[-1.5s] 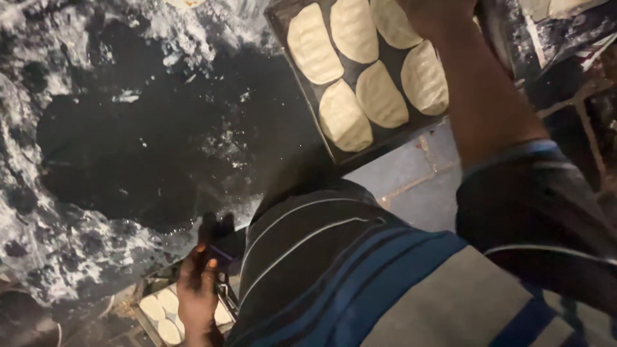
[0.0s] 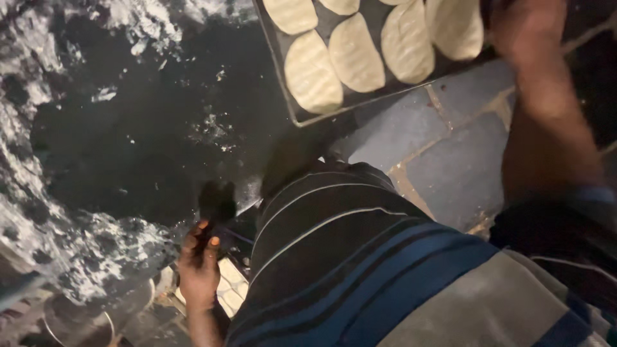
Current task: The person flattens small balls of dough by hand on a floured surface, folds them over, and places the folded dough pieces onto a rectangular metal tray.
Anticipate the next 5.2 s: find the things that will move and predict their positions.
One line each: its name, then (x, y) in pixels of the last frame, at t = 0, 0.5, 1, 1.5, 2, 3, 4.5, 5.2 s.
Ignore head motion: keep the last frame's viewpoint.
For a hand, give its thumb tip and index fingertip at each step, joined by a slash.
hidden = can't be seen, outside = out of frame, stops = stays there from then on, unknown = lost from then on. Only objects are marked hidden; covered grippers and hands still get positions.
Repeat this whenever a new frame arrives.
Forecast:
metal tray of flattened dough pieces: (371, 29) (331, 57) (340, 25) stops
left hand: (214, 240)/(204, 227) (187, 239)/(179, 225) (172, 264)/(165, 253) (180, 268)/(174, 256) (229, 265)/(218, 253) (247, 239)/(237, 227) (251, 246)/(241, 236) (239, 239)/(229, 227)
right hand: (500, 6)/(506, 6) (354, 135)/(355, 128) (344, 90)/(354, 38) (300, 78)/(296, 17) (288, 93)/(271, 36) (354, 38)/outside (348, 132)/(335, 77) (315, 137)/(308, 79)

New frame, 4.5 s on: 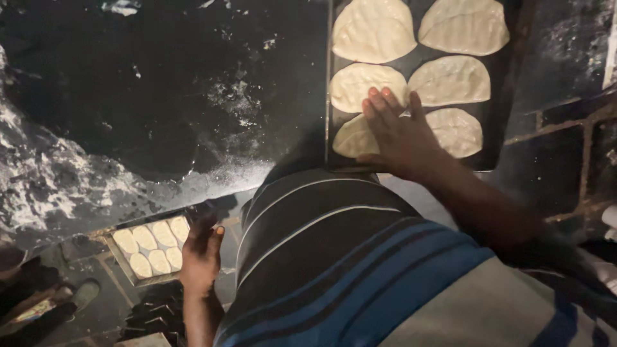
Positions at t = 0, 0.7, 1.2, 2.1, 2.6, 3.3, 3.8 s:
metal tray of flattened dough pieces: (419, 58) (419, 58) (419, 58) (419, 58) (417, 60) (407, 26) (134, 161)
left hand: (219, 231)/(211, 216) (210, 220)/(203, 203) (184, 209)/(179, 194) (182, 212)/(177, 198) (202, 212)/(195, 196) (204, 217)/(198, 202) (112, 245)/(128, 233)
right hand: (362, 160)/(371, 103) (329, 151)/(345, 94) (400, 113)/(437, 66) (433, 112)/(456, 80) (495, 122)/(505, 120) (466, 128)/(477, 117) (266, 146)/(271, 151)

